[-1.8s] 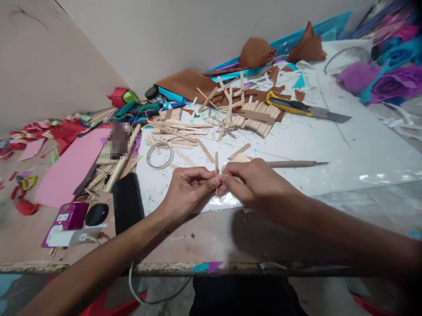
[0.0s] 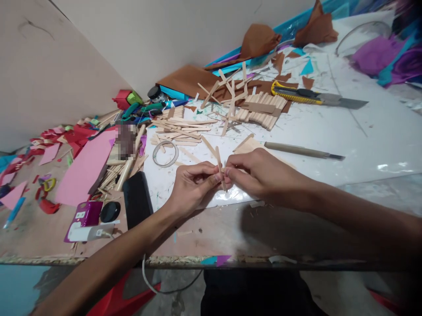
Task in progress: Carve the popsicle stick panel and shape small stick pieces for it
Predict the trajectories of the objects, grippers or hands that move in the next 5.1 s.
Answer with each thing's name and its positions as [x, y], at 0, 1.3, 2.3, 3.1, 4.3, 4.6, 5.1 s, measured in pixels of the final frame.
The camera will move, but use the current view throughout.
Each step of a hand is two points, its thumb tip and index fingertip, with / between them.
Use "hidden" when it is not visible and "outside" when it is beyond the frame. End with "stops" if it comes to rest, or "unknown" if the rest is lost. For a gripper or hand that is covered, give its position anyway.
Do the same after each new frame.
wooden-handled carving chisel: [303, 151] [303, 151] [303, 151] hidden [302, 104] [254, 120] [258, 135]
wooden popsicle stick: [221, 169] [221, 169] [224, 164] [230, 169] [253, 170] [250, 174] [246, 175]
left hand: [226, 176]/[226, 177] [226, 177]/[225, 180] [228, 169]/[223, 166] [223, 180]/[227, 179] [237, 176]/[245, 173] [241, 181]/[244, 180] [246, 179]/[229, 190]
right hand: [227, 172]/[229, 185] [230, 175]/[233, 185] [233, 149]/[240, 162] [253, 172]/[239, 171] [296, 84]/[294, 99] [244, 77]/[259, 137] [241, 113]/[260, 155]

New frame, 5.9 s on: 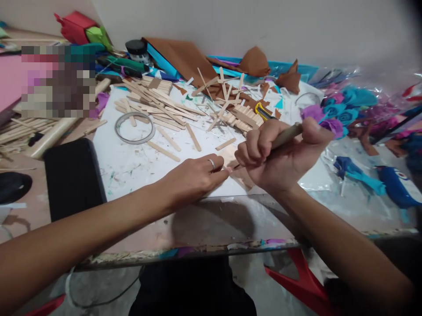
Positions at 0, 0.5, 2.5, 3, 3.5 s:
wooden-handled carving chisel: [278, 140] [276, 156] [263, 157] [274, 144] [342, 151]
right hand: [320, 101]/[277, 156] [292, 121]/[277, 170] [270, 133]/[266, 168] [286, 112]/[268, 161] [336, 103]/[313, 167]

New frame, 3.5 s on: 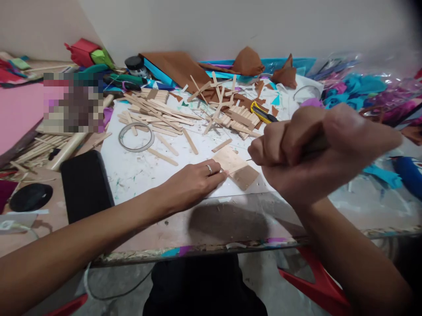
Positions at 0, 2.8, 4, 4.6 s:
wooden-handled carving chisel: [309, 147] hidden [248, 160] [260, 145]

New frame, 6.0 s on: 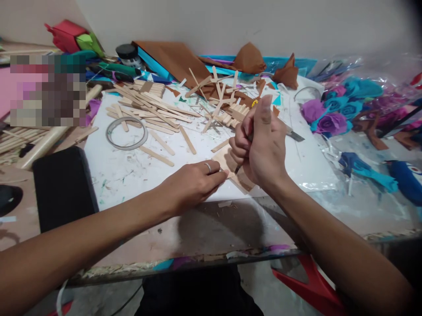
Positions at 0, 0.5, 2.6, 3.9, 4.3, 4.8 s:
wooden-handled carving chisel: [249, 143] [247, 142] [235, 162] [256, 159] [262, 166] hidden
wooden popsicle stick: [232, 178] [232, 178] [230, 179] [226, 176] [227, 175] [223, 174]
right hand: [275, 86]/[251, 133] [268, 83]/[251, 130] [248, 89]/[242, 133] [253, 140]/[262, 171] [268, 149]/[264, 179] [257, 154]/[260, 179]

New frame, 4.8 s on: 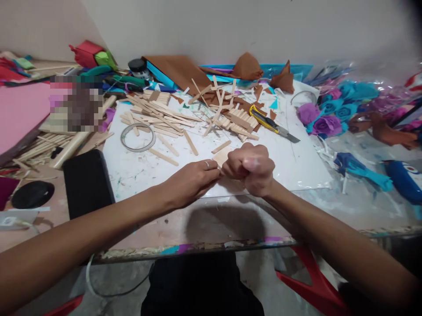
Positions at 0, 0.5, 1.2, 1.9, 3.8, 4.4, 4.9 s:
wooden-handled carving chisel: hidden hidden [271, 150] [254, 160] [298, 146] [243, 152] [243, 152]
wooden popsicle stick: [222, 173] [224, 174] [227, 175] hidden [219, 165] [209, 164] [212, 167]
right hand: [245, 154]/[252, 175] [240, 166]/[253, 185] [286, 123]/[287, 160] [246, 150]/[259, 174] [333, 92]/[299, 143] [213, 165]/[213, 169] [212, 171]/[215, 177]

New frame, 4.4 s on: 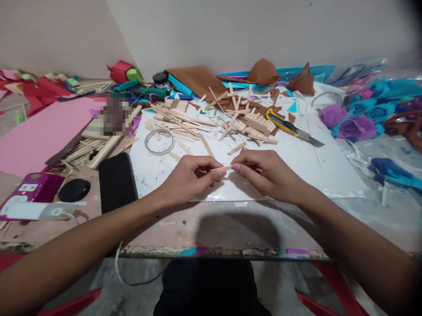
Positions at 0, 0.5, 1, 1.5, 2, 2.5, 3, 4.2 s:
wooden popsicle stick: [228, 168] [230, 171] [235, 169] [220, 159] [222, 156] [226, 159] stops
left hand: [229, 172]/[225, 180] [224, 177]/[222, 186] [223, 177]/[224, 183] [221, 159]/[215, 159] [224, 161]/[223, 158] [226, 167]/[226, 162] [228, 171]/[225, 165] [226, 171]/[223, 166]
right hand: [232, 168]/[231, 172] [231, 175]/[233, 181] [231, 174]/[235, 181] [259, 141]/[258, 144] [232, 163]/[225, 162] [230, 164]/[226, 168] [230, 169]/[227, 171] [232, 170]/[229, 174]

